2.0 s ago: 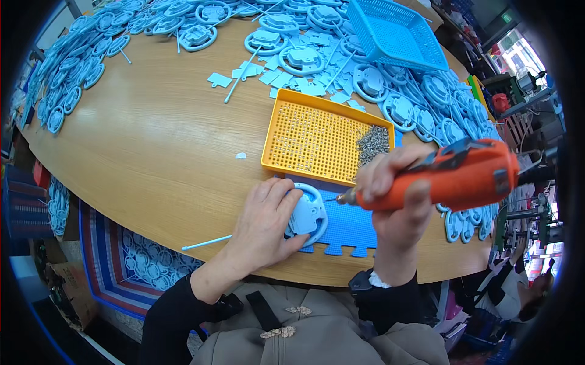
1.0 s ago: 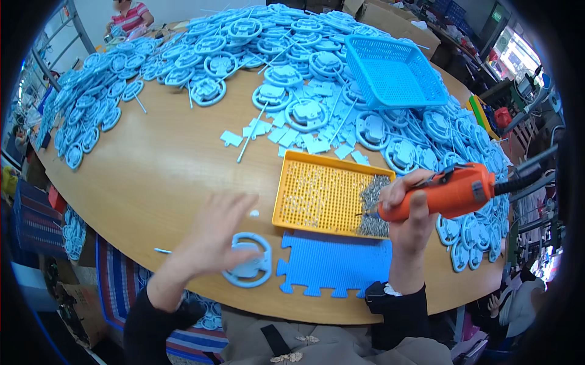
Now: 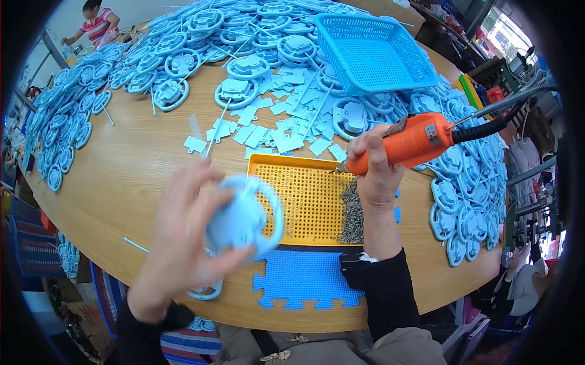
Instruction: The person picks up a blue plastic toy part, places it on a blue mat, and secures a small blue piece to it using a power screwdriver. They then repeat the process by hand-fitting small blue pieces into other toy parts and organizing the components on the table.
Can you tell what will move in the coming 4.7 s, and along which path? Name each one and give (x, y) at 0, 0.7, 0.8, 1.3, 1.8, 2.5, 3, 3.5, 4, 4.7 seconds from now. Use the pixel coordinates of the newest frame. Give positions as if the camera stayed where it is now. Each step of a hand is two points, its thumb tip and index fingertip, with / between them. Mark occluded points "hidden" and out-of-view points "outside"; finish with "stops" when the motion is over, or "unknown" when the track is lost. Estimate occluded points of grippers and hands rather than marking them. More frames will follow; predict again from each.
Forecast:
orange power screwdriver: (404, 146) (368, 325) (366, 333) (354, 318) (436, 251) (441, 263) (444, 271) (419, 218) (417, 182) (413, 162)
blue toy steering wheel: (244, 219) (276, 281) (277, 283) (271, 278) hidden hidden hidden hidden hidden hidden
blue toy steering wheel: (248, 68) (248, 68) (248, 68) (248, 68) (248, 68) (249, 69) (190, 146) (170, 215) (270, 285) (284, 277)
left hand: (246, 241)/(228, 199) (292, 288)/(272, 267) (294, 290)/(274, 268) (292, 287)/(273, 259) (182, 314)/(158, 293) (260, 90)/(250, 59) (203, 178)/(189, 132) (170, 232)/(165, 208) (288, 306)/(278, 281) (291, 297)/(277, 267)
right hand: (372, 136)/(372, 133) (326, 345)/(329, 296) (322, 351)/(326, 304) (286, 341)/(298, 297) (402, 274)/(393, 231) (432, 277)/(418, 233) (416, 291)/(411, 246) (381, 215)/(383, 202) (381, 175)/(383, 161) (379, 153)/(385, 146)

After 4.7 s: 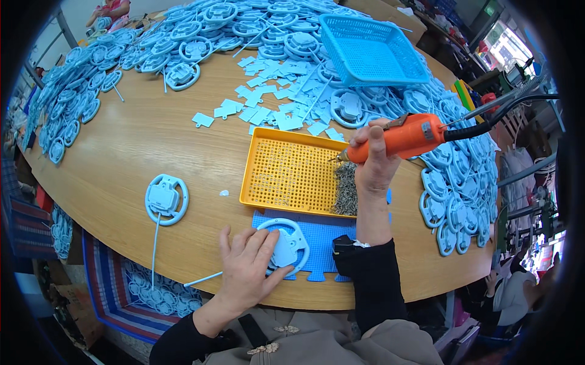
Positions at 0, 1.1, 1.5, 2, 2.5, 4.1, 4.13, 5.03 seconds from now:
orange power screwdriver: (402, 139) (437, 168) (390, 222) (377, 209) (398, 230) (412, 277) (407, 275) (378, 253)
blue toy steering wheel: (166, 199) (166, 199) (166, 199) (166, 199) (166, 199) (166, 199) (166, 199) (277, 245)
blue toy steering wheel: (282, 246) (289, 242) (291, 242) (283, 242) (195, 242) stops
left hand: (287, 269)/(275, 234) (296, 259)/(285, 224) (298, 258)/(288, 224) (289, 257)/(278, 222) (294, 248)/(284, 234) (282, 262)/(281, 241) (261, 245)/(252, 224) (284, 263)/(284, 235)
right hand: (372, 128)/(379, 126) (419, 157)/(403, 145) (337, 235)/(337, 210) (336, 219)/(335, 202) (374, 254)/(358, 207) (404, 309)/(374, 258) (401, 305)/(372, 253) (344, 276)/(334, 228)

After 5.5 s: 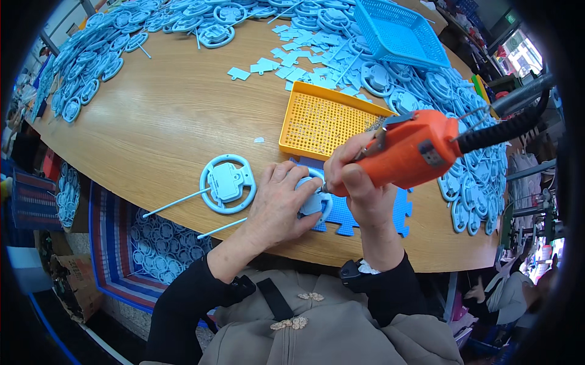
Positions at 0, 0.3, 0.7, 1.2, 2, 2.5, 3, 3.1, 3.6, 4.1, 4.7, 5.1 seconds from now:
orange power screwdriver: (398, 153) (469, 162) (512, 146) (426, 90) (542, 180) (532, 172) (516, 185) (518, 185) (528, 181) (507, 194) (410, 169) (389, 152)
blue toy steering wheel: (309, 196) (278, 200) hidden hidden hidden hidden hidden hidden hidden hidden hidden hidden
blue toy steering wheel: (228, 183) (214, 182) hidden hidden hidden hidden hidden hidden hidden hidden hidden hidden
blue toy steering wheel: (334, 18) (334, 18) (334, 18) (334, 18) (334, 18) (334, 18) (326, 17) (327, 16) outside (315, 210) (312, 214) (308, 213)
left hand: (317, 214)/(319, 183) (280, 215)/(280, 185) (192, 242)/(177, 238) (302, 221)/(301, 206) (348, 206)/(349, 199) (376, 144)/(380, 125) (343, 30)/(326, 14) (347, 29)/(328, 14) outside (298, 222)/(309, 190) stops
right hand: (329, 175)/(347, 149) (426, 170)/(398, 146) (460, 148)/(444, 135) (381, 96)/(381, 92) (481, 206)/(451, 170) (493, 206)/(472, 176) (499, 210)/(481, 183) (498, 208)/(480, 181) (495, 214)/(476, 185) (459, 218)/(425, 170) (353, 189)/(354, 161) (348, 177)/(350, 158)

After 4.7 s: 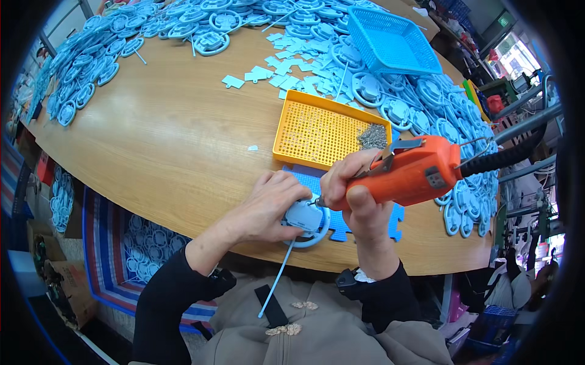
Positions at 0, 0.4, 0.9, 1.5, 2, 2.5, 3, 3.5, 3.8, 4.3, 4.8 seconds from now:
orange power screwdriver: (398, 173) (379, 157) (475, 194) hidden hidden hidden (468, 178) stops
blue plastic basket: (393, 41) (393, 41) (393, 41) (393, 41) (393, 41) (393, 41) (393, 41) (393, 41) (393, 41) (393, 41) (376, 37)
blue crate with striped lining: (142, 255) (142, 255) (142, 255) (147, 268) (153, 256) (154, 254) (153, 255) (147, 255) (147, 256) (75, 219) (75, 219)
left hand: (298, 229)/(307, 197) (294, 227)/(303, 196) (182, 281)/(173, 259) (226, 314)/(221, 313) (219, 309)/(226, 306) (233, 312)/(239, 314) (217, 320)/(214, 320) (192, 323)/(189, 320) (189, 325)/(186, 325) (130, 255)/(106, 249) (145, 155)/(133, 128)
right hand: (344, 195)/(344, 167) (339, 183)/(341, 164) (461, 190)/(463, 176) (159, 33)/(172, 12) (218, 11)/outside (307, 13)/(319, 3) (458, 171)/(463, 162) (475, 219)/(499, 191) (406, 170)/(428, 137) (298, 131)/(304, 97) (344, 61)/(356, 34)

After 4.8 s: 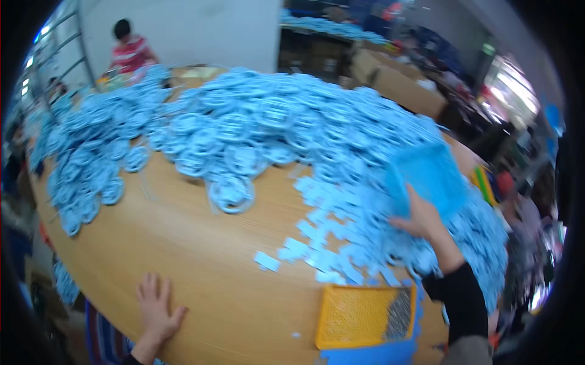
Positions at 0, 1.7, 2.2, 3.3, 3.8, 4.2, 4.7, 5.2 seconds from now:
blue plastic basket: (427, 181) (480, 214) stops
blue toy steering wheel: hidden hidden (198, 250) (231, 235) (230, 248) (221, 290) (188, 279) (188, 279)
blue toy steering wheel: (136, 159) (136, 159) (136, 159) (136, 159) (136, 159) (136, 159) (185, 159) (190, 164)
small blue plastic cover: hidden hidden (322, 230) (248, 247) (231, 252) (219, 295) (188, 281) (188, 281)
left hand: (188, 307)/(171, 278) (195, 164)/(192, 151) (197, 248)/(181, 228) (231, 249)/(219, 227) (228, 264)/(219, 235) (179, 244)/(172, 233) (187, 166)/(178, 155) (165, 170)/(164, 169)
right hand: (395, 221)/(409, 183) (327, 250)/(334, 229) (329, 237)/(328, 230) (260, 254)/(264, 256) (254, 255)/(257, 239) (227, 287)/(235, 282) (250, 284)/(251, 277) (250, 284)/(253, 277)

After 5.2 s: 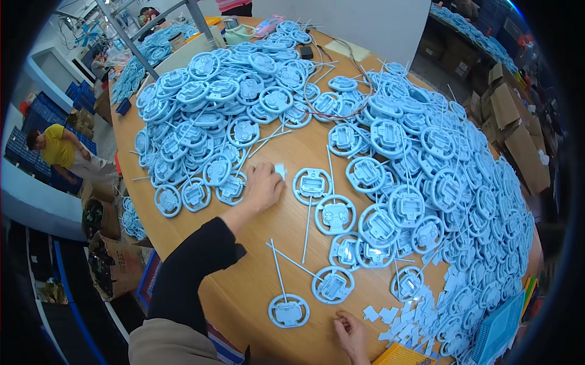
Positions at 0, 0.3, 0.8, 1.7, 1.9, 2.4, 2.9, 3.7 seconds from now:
blue toy steering wheel: (312, 185) (315, 185) (276, 227) (256, 314) (293, 309) (350, 330) (326, 324) (246, 286)
small blue plastic cover: hidden hidden hidden (310, 248) (324, 316) (354, 336) (327, 325) (245, 288)
small blue plastic cover: hidden hidden hidden hidden hidden hidden (372, 326) (372, 308)
left hand: (281, 184)/(279, 181) (320, 192)/(312, 169) (283, 233)/(259, 213) (238, 318)/(245, 306) (280, 318)/(286, 298) (338, 341)/(342, 324) (324, 340)/(324, 323) (241, 284)/(223, 275)
right hand: (336, 323)/(339, 316) (338, 318)/(339, 313) (343, 314)/(343, 310) (309, 248)/(308, 247) (327, 319)/(324, 314) (363, 343)/(365, 339) (342, 340)/(353, 319) (375, 318)/(380, 311)

